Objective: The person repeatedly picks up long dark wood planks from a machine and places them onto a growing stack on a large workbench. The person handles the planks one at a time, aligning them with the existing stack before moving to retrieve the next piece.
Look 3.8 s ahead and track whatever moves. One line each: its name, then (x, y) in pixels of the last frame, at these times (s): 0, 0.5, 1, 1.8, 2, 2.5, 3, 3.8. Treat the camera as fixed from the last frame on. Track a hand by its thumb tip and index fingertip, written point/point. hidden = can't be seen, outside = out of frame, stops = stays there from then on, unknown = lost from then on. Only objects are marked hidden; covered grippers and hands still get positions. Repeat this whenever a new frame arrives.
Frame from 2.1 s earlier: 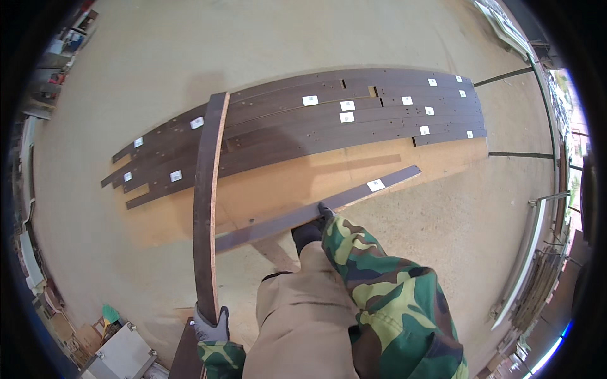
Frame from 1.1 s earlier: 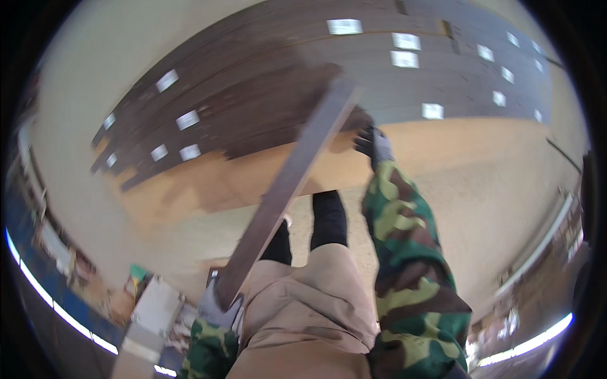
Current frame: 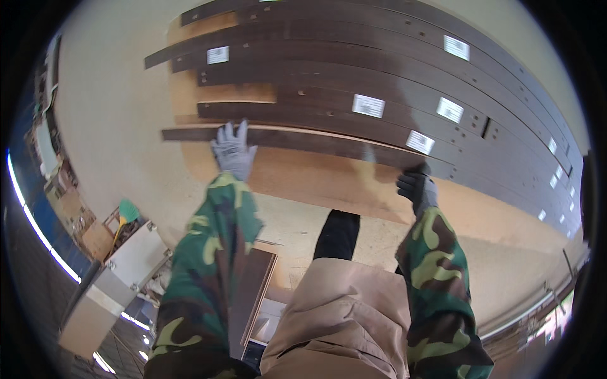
long plain dark plank: (299, 140) (301, 133) (319, 111) stops
left hand: (253, 151)/(236, 124) (285, 144)/(277, 140) (329, 288)/(315, 276) outside outside outside outside outside
right hand: (419, 167)/(404, 172) (420, 170)/(407, 174) (453, 266)/(443, 268) (400, 355)/(398, 349) (373, 372)/(374, 365) outside/(371, 373) outside (478, 357)/(489, 353)

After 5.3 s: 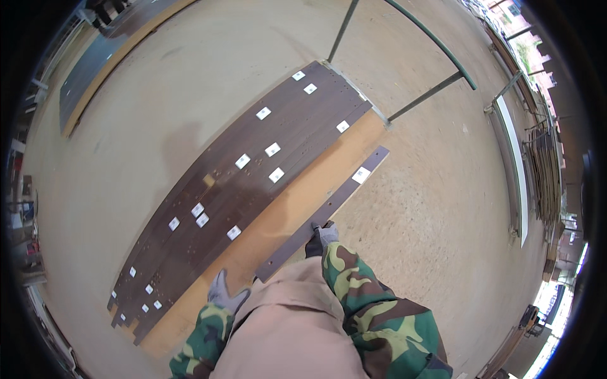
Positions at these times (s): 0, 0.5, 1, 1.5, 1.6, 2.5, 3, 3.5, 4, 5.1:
dark plank with holes and label: (327, 210) (339, 158) (336, 157) (333, 149) stops
short plain dark plank: hidden hidden hidden hidden hidden outside outside outside outside (131, 357)
left hand: (247, 294)/(224, 273) (295, 301)/(277, 296) (315, 288)/(301, 285) (328, 288)/(315, 286) (329, 295)/(315, 294) outside outside outside outside outside
right hand: (313, 223)/(320, 222) (333, 171)/(335, 173) (335, 171)/(339, 175) (335, 194)/(335, 199) (338, 206)/(338, 211) (339, 352)/(340, 345) (284, 375)/(284, 366) outside outside (150, 348)/(141, 336)

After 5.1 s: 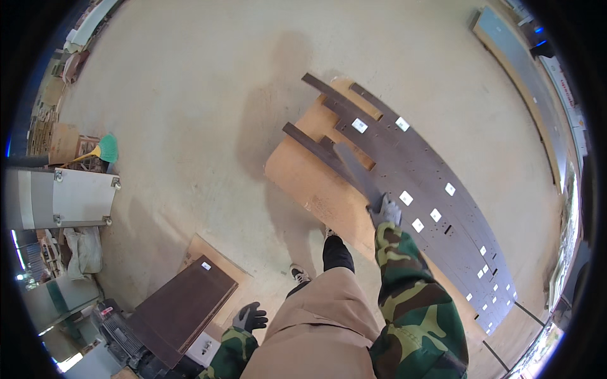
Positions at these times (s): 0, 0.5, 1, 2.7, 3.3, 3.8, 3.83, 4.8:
short plain dark plank: (358, 175) (336, 132) (334, 127) (335, 129) (341, 127) (334, 125) (333, 125) hidden
left hand: (252, 305)/(257, 304) (276, 301)/(279, 306) (284, 296)/(286, 301) (287, 266)/(287, 270) (300, 119)/(293, 110) (311, 124)/(307, 109) (311, 127)/(307, 110) outside
right hand: (366, 209)/(384, 193) (358, 168)/(364, 148) (354, 168)/(363, 148) (357, 160)/(361, 149) (360, 165)/(372, 151) (361, 167)/(372, 156) (361, 167)/(372, 156) (174, 370)/(178, 364)

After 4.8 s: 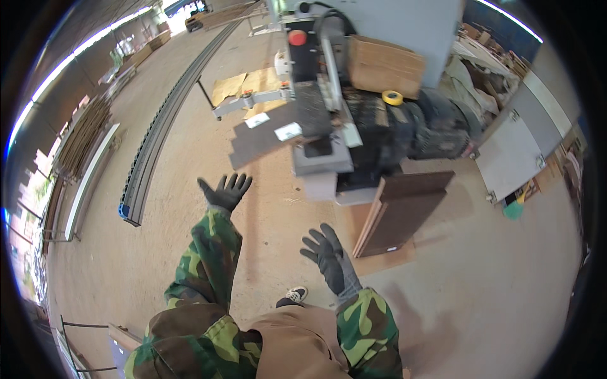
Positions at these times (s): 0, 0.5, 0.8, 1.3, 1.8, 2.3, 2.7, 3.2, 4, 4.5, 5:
short dark plank with middle label: (268, 147) (314, 187) (345, 244) (356, 351) outside outside outside (151, 367) (174, 370) (164, 372) (164, 372)
short plain dark plank: (266, 135) (301, 169) (334, 223) (360, 312) outside outside outside (156, 378) (216, 375) (208, 373) (208, 373)
short dark plank with end label: (266, 118) (299, 146) (323, 194) (387, 296) outside outside outside outside outside outside outside
left hand: (200, 180)/(227, 177) (290, 169)/(286, 167) (298, 242)/(297, 233) (320, 318)/(333, 309) (292, 374)/(305, 371) outside outside outside (204, 375)/outside (195, 366)/(198, 364) (230, 365)/(231, 360)
right hand: (326, 243)/(323, 228) (295, 180)/(290, 174) (305, 263)/(312, 253) (328, 348)/(331, 338) outside/(306, 378) outside outside (161, 360)/(165, 355) (182, 360)/(185, 357) (189, 367)/(195, 360) (190, 364)/(197, 370)

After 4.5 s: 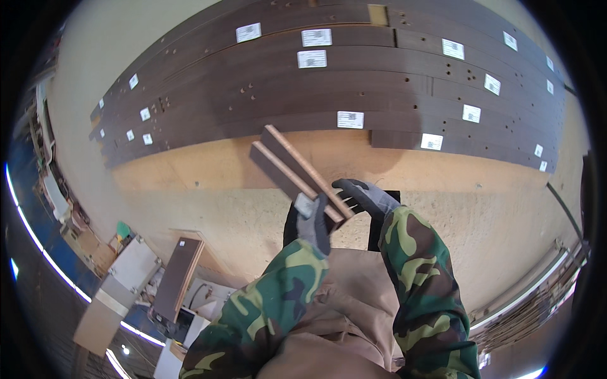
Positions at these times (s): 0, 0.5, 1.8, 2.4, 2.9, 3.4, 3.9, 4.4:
short plain dark plank: (305, 173) (317, 157) (322, 135) (332, 135) hidden hidden hidden hidden
short dark plank with end label: (283, 180) (233, 194) (214, 153) (227, 163) stops
long dark plank with end label: hidden hidden hidden hidden (241, 377) (229, 361) (203, 353) (191, 298)
long dark plank: hidden hidden hidden hidden outside outside outside (230, 348)
left hand: (319, 201)/(319, 198) (264, 199)/(267, 203) (255, 149)/(259, 148) (288, 283)/(278, 276) (243, 353)/(242, 363) (273, 352)/(275, 353) (245, 347)/(230, 344) (253, 342)/(254, 343)
right hand: (345, 183)/(340, 184) (362, 164)/(351, 148) (374, 148)/(367, 143) (415, 216)/(411, 206) (294, 243)/(293, 227) (235, 314)/(235, 302) (193, 312)/(190, 304) (194, 270)/(202, 263)

